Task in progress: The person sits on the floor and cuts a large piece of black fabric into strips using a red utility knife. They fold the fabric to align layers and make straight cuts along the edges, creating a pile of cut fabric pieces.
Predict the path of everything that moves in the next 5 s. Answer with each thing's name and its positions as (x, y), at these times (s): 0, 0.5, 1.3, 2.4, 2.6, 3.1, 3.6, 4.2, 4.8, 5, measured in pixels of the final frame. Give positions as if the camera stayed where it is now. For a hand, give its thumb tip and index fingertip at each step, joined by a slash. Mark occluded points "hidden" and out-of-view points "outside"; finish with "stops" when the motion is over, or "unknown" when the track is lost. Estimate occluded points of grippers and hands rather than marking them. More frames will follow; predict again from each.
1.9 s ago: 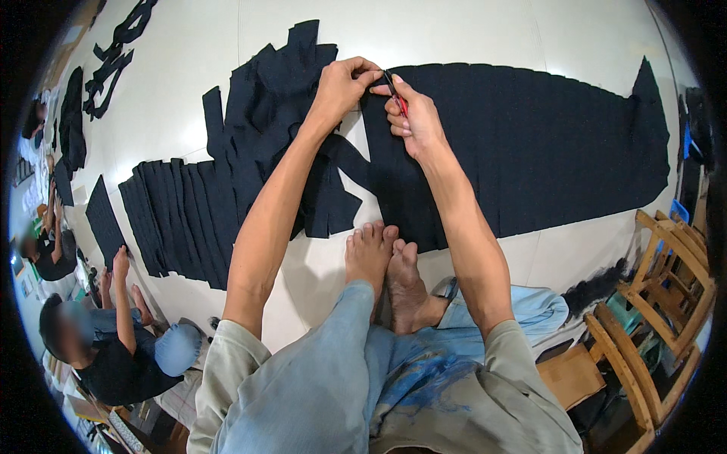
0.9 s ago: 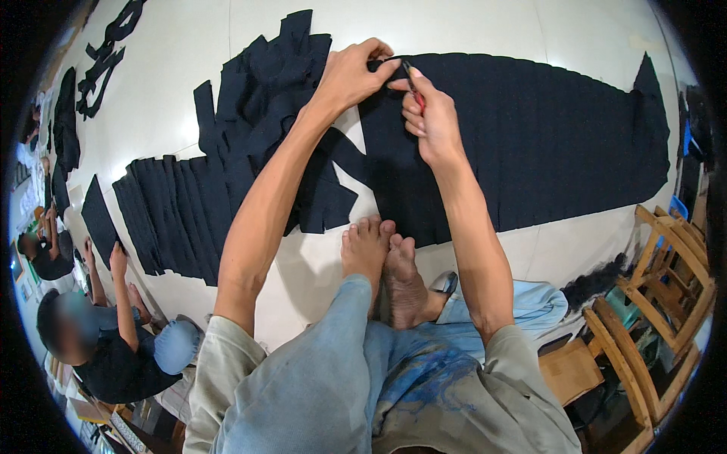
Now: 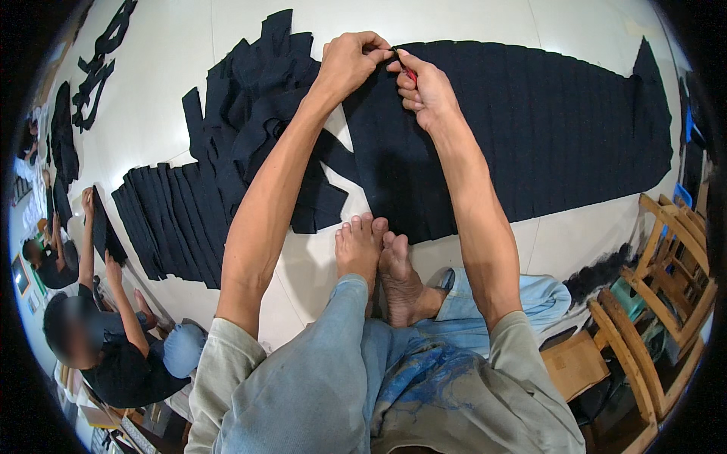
red-handled thread snips: (408, 72) (421, 84) (426, 66) (436, 67) (437, 66) (434, 65) (437, 64) (471, 75) (460, 61) (463, 60)
large black ribbed fabric panel: (502, 134) (507, 135) (504, 134) (506, 131) (508, 131) (507, 134) (508, 134) (519, 135) stops
left hand: (388, 52)/(383, 47) (391, 52)/(384, 48) (392, 55)/(386, 50) (418, 47)/(414, 42) (416, 48)/(411, 43) (414, 47)/(411, 44) (415, 46)/(412, 44) (450, 46)/(440, 39) (444, 45)/(439, 42) (445, 50)/(440, 46)
right hand: (405, 53)/(389, 68) (421, 65)/(400, 82) (429, 46)/(409, 58) (432, 48)/(422, 64) (431, 49)/(425, 65) (431, 47)/(421, 65) (433, 45)/(424, 62) (473, 53)/(448, 65) (460, 45)/(446, 61) (462, 43)/(451, 59)

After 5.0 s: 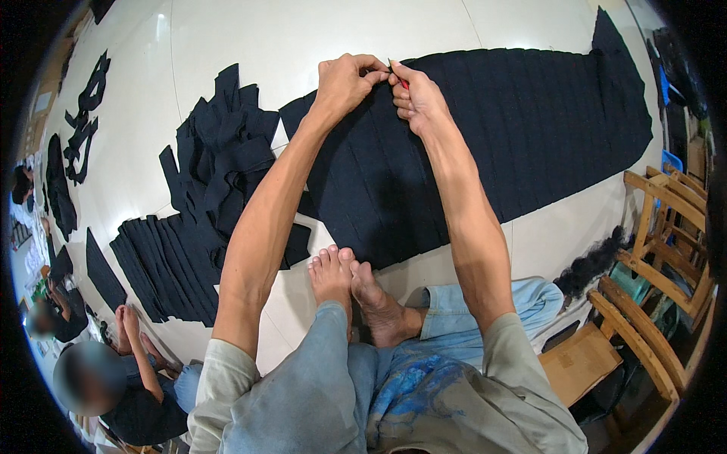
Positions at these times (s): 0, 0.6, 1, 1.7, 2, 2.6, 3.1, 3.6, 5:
red-handled thread snips: (402, 81) (428, 81) (427, 80) (442, 80) (462, 80) (450, 71) (448, 71) (455, 67) (451, 63)
large black ribbed fabric panel: (475, 142) (483, 138) (484, 137) (489, 137) (496, 135) (481, 135) stops
left hand: (384, 74)/(380, 70) (407, 62)/(400, 59) (404, 63)/(400, 58) (411, 63)/(405, 56) (437, 60)/(430, 53) (430, 55)/(424, 51) stops
right hand: (398, 63)/(390, 82) (427, 63)/(407, 79) (426, 63)/(408, 78) (444, 62)/(423, 76) (468, 63)/(441, 74) (450, 55)/(433, 71) (444, 56)/(437, 74) (458, 54)/(438, 67) (452, 47)/(437, 59)

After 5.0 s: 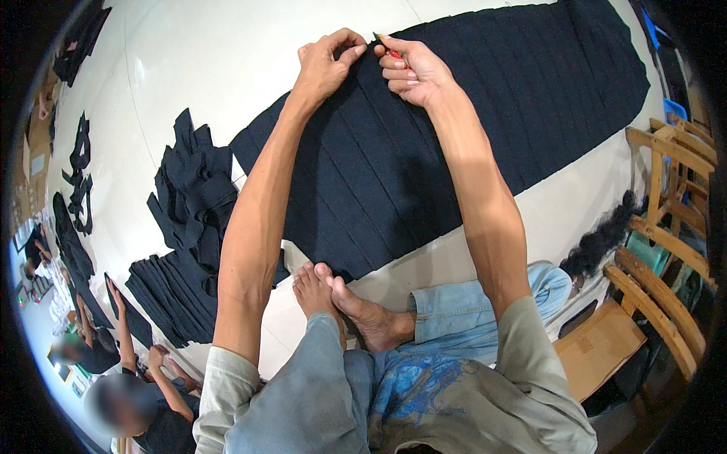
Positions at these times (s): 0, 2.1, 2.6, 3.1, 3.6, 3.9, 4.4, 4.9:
red-handled thread snips: (390, 50) (414, 47) (455, 49) (434, 36) (436, 33) (481, 44) (461, 33) (452, 29)
large black ribbed fabric panel: (449, 118) (455, 119) (460, 126) stops
left hand: (363, 49)/(359, 44) (394, 44)/(390, 38) (423, 35)/(410, 31) (415, 27)/(409, 24) (415, 30)/(409, 24) (435, 29)/(419, 21) (434, 19)/(422, 15) (433, 19)/(428, 17)
right hand: (386, 33)/(373, 50) (408, 29)/(398, 49) (461, 29)/(435, 46) (434, 22)/(419, 42) (435, 15)/(420, 35) (484, 26)/(456, 39) (457, 18)/(443, 38) (444, 13)/(435, 30)

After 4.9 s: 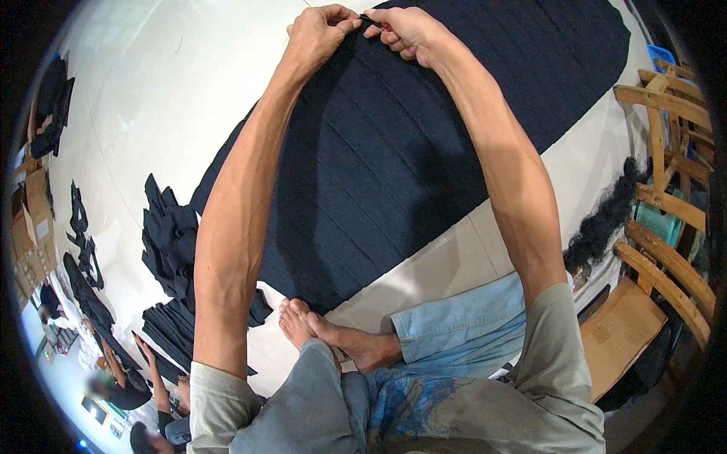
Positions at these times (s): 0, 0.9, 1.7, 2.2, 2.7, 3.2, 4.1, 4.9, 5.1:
red-handled thread snips: (381, 25) (407, 13) (435, 4) (427, 3) (423, 3) (423, 2) (464, 1) outside outside
large black ribbed fabric panel: (415, 131) (423, 124) (424, 121) (432, 120) stops
left hand: (356, 21)/(353, 19) (380, 8)/(373, 7) (398, 7)/(383, 2) outside outside outside outside outside outside
right hand: (366, 10)/(363, 32) (398, 0)/(392, 25) outside/(415, 7) outside/(413, 12) outside/(411, 12) outside/(411, 12) outside outside/(430, 1) outside/(427, 1)

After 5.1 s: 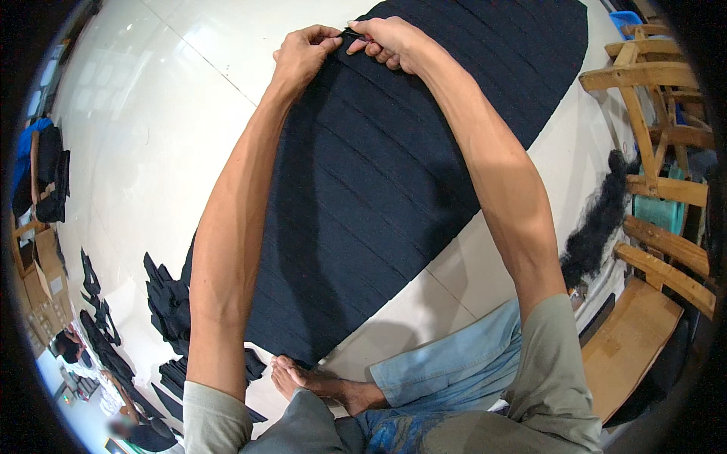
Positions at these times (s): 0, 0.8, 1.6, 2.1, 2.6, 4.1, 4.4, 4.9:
red-handled thread snips: (362, 36) (373, 25) (380, 72) (368, 35) (360, 37) (406, 163) (376, 223) (418, 287)
large black ribbed fabric panel: (389, 173) (387, 174) (391, 163) (391, 163) (391, 165) (375, 161) stops
left hand: (339, 41)/(337, 36) (336, 43)/(337, 41) (354, 53)/(331, 39) (338, 39)/(336, 37) (334, 41)/(333, 40) (317, 92)/(304, 70) (257, 180)/(240, 166) (234, 285)/(203, 275)
right hand: (351, 24)/(352, 49) (366, 14)/(356, 37) (376, 57)/(369, 88) (358, 21)/(355, 46) (351, 26)/(352, 51) (404, 166)/(397, 187) (369, 234)/(376, 244) (400, 288)/(414, 285)

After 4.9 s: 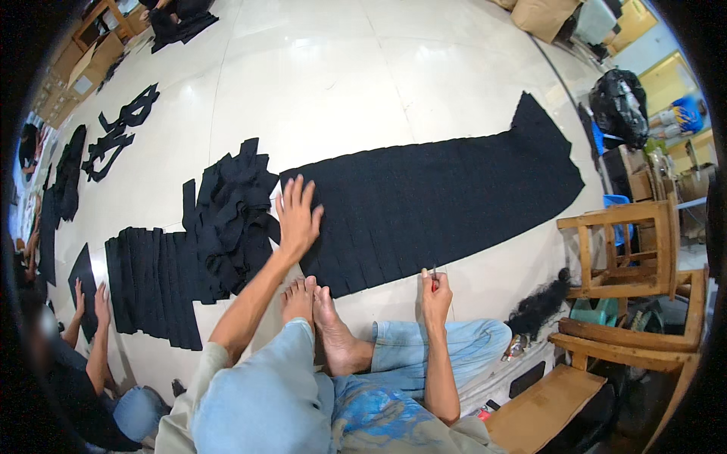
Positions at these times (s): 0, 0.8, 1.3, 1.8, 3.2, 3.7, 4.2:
red-handled thread snips: (434, 279) (424, 275) (473, 267) (469, 226) (499, 200) (394, 190) (391, 186)
large black ribbed fabric panel: (432, 207) (452, 195) (402, 214) (388, 218) (381, 257) (374, 255) (368, 253)
left hand: (317, 209)/(309, 183) (326, 198)/(319, 190) (214, 231)/(205, 222) (260, 244)/(252, 219) (350, 196)/(345, 171) (375, 181)/(370, 173) (356, 173)/(353, 175)
right hand: (426, 272)/(429, 280) (416, 269)/(420, 269) (466, 261)/(468, 260) (466, 221)/(473, 222) (498, 195)/(499, 197) (399, 179)/(384, 190) (395, 179)/(381, 189)

